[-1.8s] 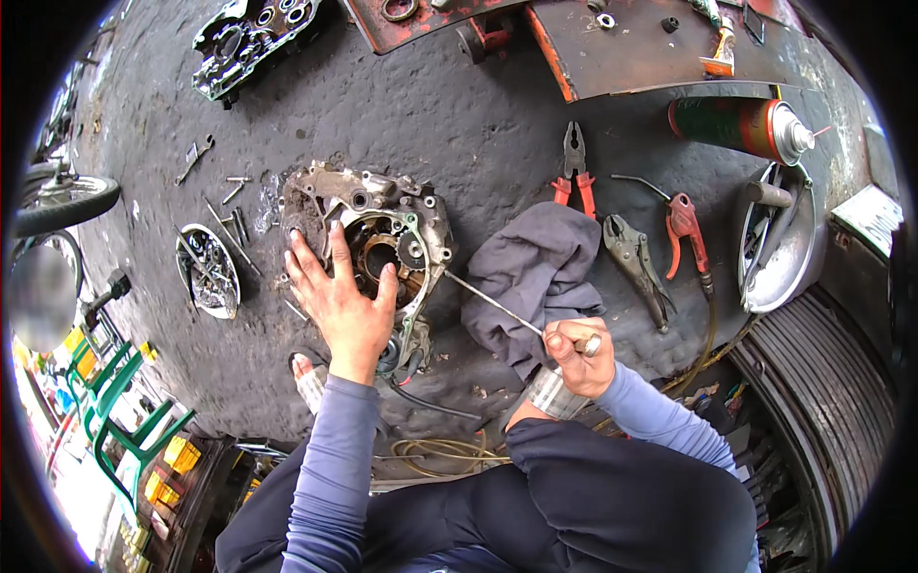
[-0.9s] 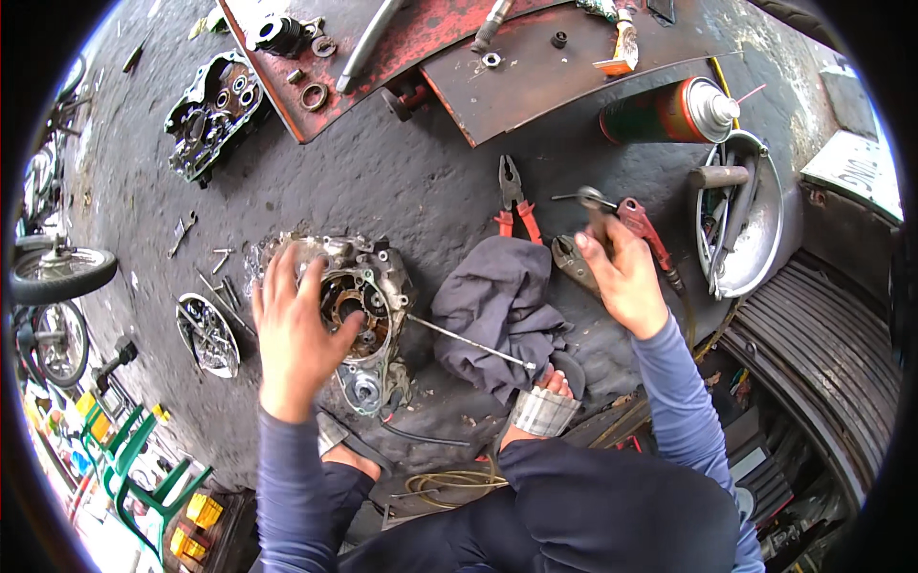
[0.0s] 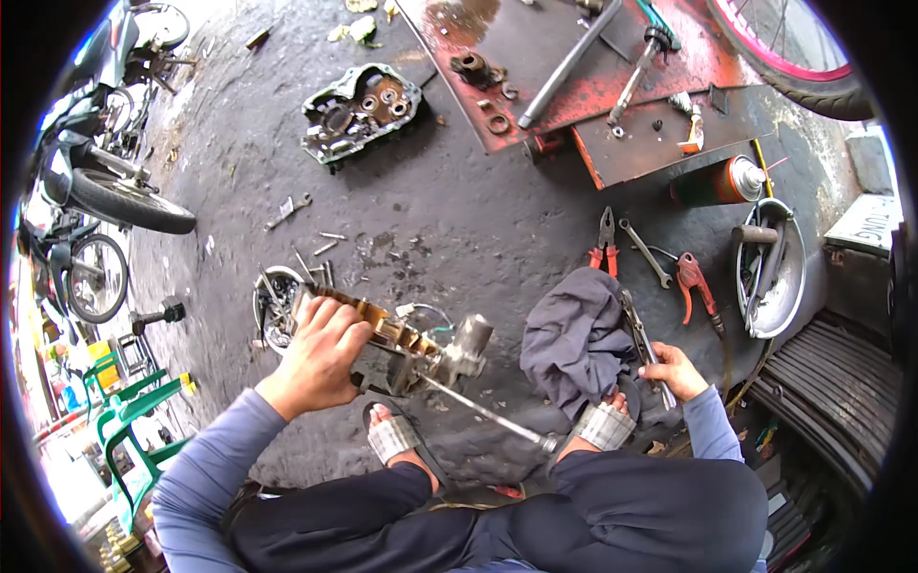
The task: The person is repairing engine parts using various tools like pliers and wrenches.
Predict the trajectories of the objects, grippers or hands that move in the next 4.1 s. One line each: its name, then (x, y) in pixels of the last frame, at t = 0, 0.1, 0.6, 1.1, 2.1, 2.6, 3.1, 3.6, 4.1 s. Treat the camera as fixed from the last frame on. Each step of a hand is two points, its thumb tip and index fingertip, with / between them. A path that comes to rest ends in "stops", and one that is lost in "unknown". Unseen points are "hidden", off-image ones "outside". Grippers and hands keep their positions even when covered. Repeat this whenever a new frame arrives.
engine crankcase half with long stud and starter motor: (384, 347) (369, 339) (388, 313) (391, 312) (384, 336) (382, 323) (384, 323) stops
metal locking pliers: (645, 348) (634, 339) (643, 382) (440, 364) (380, 377) (421, 363) (407, 368) (416, 360) (432, 371)
left hand: (355, 369)/(368, 331) (350, 361)/(345, 321) (395, 367)/(361, 321) (406, 368)/(372, 322) (426, 341)/(448, 332) (402, 391)/(406, 373) (400, 391)/(409, 367) stops
right hand: (640, 367)/(640, 366) (630, 365)/(641, 366) (637, 406)/(657, 375) (462, 392)/(514, 367) (388, 401)/(434, 404) (435, 455)/(453, 446) (398, 448)/(412, 450) (410, 428)/(432, 443) (416, 426)/(487, 429)

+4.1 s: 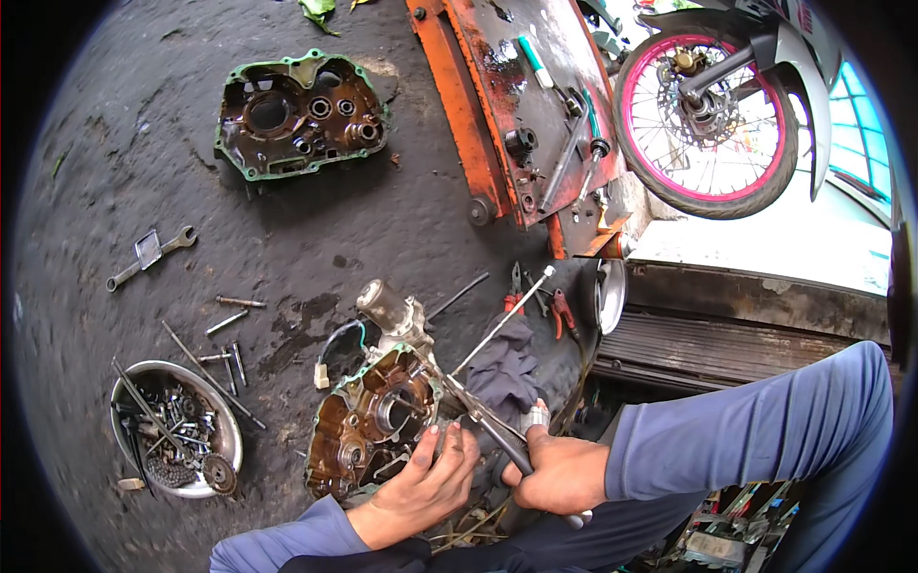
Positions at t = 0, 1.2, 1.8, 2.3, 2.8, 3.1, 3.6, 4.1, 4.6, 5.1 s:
metal locking pliers: (499, 434) (499, 429) (501, 431) (502, 429) (498, 425) (498, 424) (496, 423) (503, 414) (505, 417) (511, 410)
left hand: (459, 471)/(454, 445) (457, 470)/(452, 445) (458, 468)/(453, 446) (458, 466)/(451, 444) (457, 467)/(451, 444) (457, 467)/(452, 444) (458, 468)/(451, 447) (464, 467)/(473, 441) stops
right hand: (512, 485)/(545, 454) (532, 492)/(525, 489) (541, 494)/(550, 475) (552, 487)/(558, 459) (543, 485)/(549, 454) (541, 480)/(552, 454) (536, 475)/(540, 447) (529, 472)/(536, 431) (528, 474)/(539, 443) (545, 453)/(539, 427)

